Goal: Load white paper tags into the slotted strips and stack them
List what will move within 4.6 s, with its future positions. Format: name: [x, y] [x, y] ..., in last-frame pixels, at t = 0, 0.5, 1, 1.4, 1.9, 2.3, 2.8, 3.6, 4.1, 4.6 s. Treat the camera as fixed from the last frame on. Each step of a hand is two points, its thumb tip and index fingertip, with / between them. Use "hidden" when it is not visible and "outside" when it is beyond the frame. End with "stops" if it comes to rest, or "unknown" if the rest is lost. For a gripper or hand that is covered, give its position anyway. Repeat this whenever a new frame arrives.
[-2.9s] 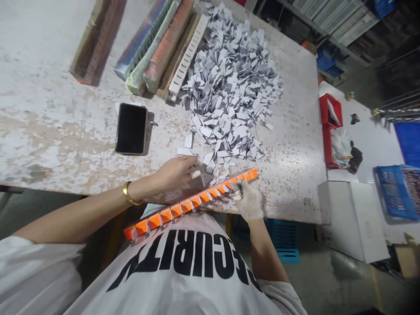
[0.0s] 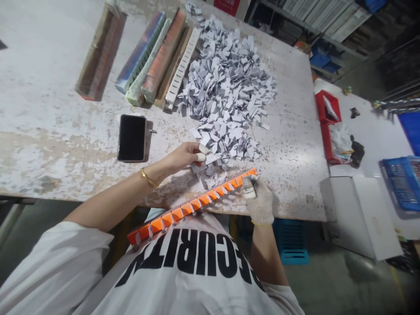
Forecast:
white paper tag: hidden hidden hidden hidden hidden hidden hidden [200, 133] [242, 183] [241, 189]
left hand: [206, 160]/[205, 156] [201, 172]/[207, 171] [170, 149]/[176, 144] [166, 161]/[173, 157] [169, 162]/[176, 157] [188, 155]/[192, 146] [194, 162]/[202, 159] [196, 140]/[200, 136] [239, 181]/[235, 183] [221, 190]/[220, 187]
right hand: [246, 179]/[245, 181] [236, 180]/[236, 183] [249, 177]/[249, 180] [253, 184]/[252, 187] [255, 187]/[254, 191] [254, 187]/[253, 193] [258, 188]/[256, 195] [259, 188]/[257, 193] [251, 185]/[244, 186] [246, 185]/[246, 185]

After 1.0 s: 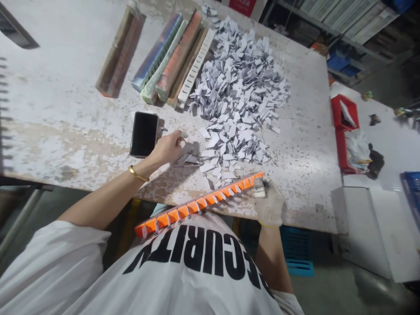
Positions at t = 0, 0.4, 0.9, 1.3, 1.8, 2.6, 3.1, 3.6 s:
white paper tag: hidden hidden hidden hidden hidden [210, 133] [250, 186] [247, 191]
left hand: [180, 147]/[185, 142] [175, 159]/[182, 155] [178, 159]/[185, 155] [196, 153]/[201, 145] [202, 161]/[210, 158] [205, 139]/[209, 135] [247, 183]/[243, 185] [228, 190]/[227, 188]
right hand: [257, 180]/[256, 183] [261, 187]/[260, 190] [263, 190]/[261, 194] [261, 190]/[260, 197] [266, 192]/[263, 198] [267, 192]/[264, 197] [259, 188]/[251, 189] [253, 187]/[253, 188]

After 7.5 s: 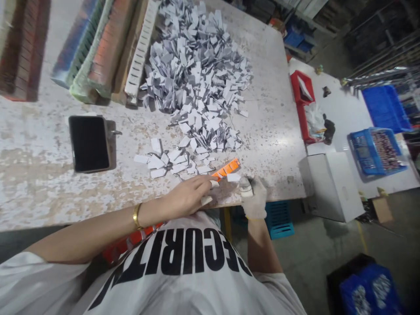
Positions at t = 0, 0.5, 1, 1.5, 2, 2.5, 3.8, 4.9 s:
white paper tag: hidden hidden hidden hidden hidden hidden [195, 141] [217, 177]
left hand: [210, 198]/[216, 192] [208, 198]/[212, 192] [206, 197]/[208, 194] [204, 196]/[209, 194] [204, 197]/[210, 193] [206, 198]/[209, 193] [195, 149]/[195, 140] [209, 183]/[212, 178]
right hand: [241, 178]/[239, 183] [234, 175]/[234, 175] [230, 173]/[231, 175] [230, 173]/[230, 175] [229, 172]/[233, 177] [228, 171]/[230, 175] [240, 182]/[237, 179] [228, 173]/[223, 181]

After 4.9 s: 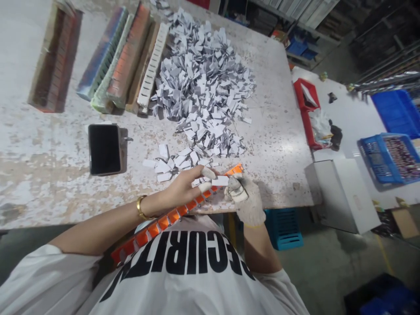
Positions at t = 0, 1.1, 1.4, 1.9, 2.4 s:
white paper tag: [220, 181] [228, 172] hidden hidden hidden
white paper tag: hidden hidden [203, 152] [229, 182] [230, 188]
left hand: [212, 187]/[215, 182] [191, 153]/[200, 153] [202, 158]/[203, 158] [225, 183]/[223, 176] [226, 190]/[218, 197]
right hand: [231, 177]/[226, 185] [225, 162]/[228, 163] [231, 165]/[230, 169] [242, 171]/[240, 182] [239, 187]/[235, 194]

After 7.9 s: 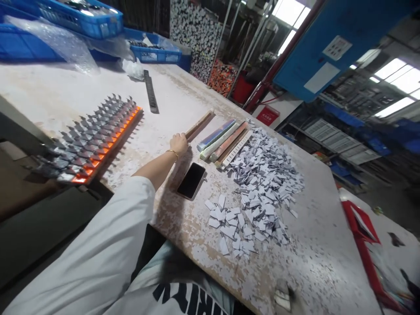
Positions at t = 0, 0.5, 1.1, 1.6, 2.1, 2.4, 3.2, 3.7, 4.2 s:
orange slotted strip with brownish side: [196, 129] [198, 133] [270, 286] [266, 275] [263, 271] [263, 271] [272, 261] [265, 260] [266, 273]
white paper tag: hidden hidden hidden hidden hidden [255, 226] [264, 270] [264, 276] [259, 281]
left hand: [188, 144]/[186, 138] [180, 145]/[184, 150] [223, 265]/[213, 274] [230, 244]/[229, 242] [249, 229]/[252, 225] [255, 235]/[252, 232] [268, 274]/[258, 266] [234, 260]/[225, 250] [216, 269]/[217, 258]

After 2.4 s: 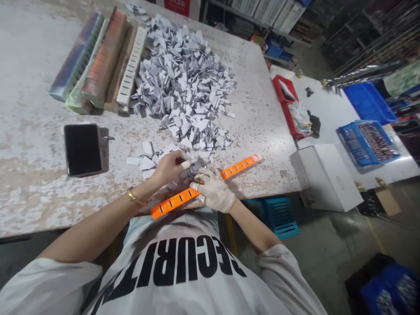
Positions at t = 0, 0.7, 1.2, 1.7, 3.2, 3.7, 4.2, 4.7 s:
orange slotted strip with brownish side: [209, 185] [204, 176] [200, 179] [209, 185] [197, 189] [200, 172] [195, 172] [191, 172]
white paper tag: [186, 157] [199, 188] [206, 189] [205, 195] [174, 208] [187, 195] [186, 203] [186, 209]
left hand: [189, 165]/[187, 164] [196, 191]/[193, 188] [172, 200]/[163, 198] [171, 212]/[166, 205] [169, 211]/[169, 196] [172, 202]/[170, 201] [176, 208]/[177, 206] [175, 213]/[169, 221]
right hand: [198, 195]/[190, 186] [201, 186]/[202, 183] [214, 188]/[211, 194] [212, 194]/[213, 200] [174, 208]/[184, 215] [189, 196]/[195, 200] [193, 201]/[198, 207] [187, 208]/[195, 212]

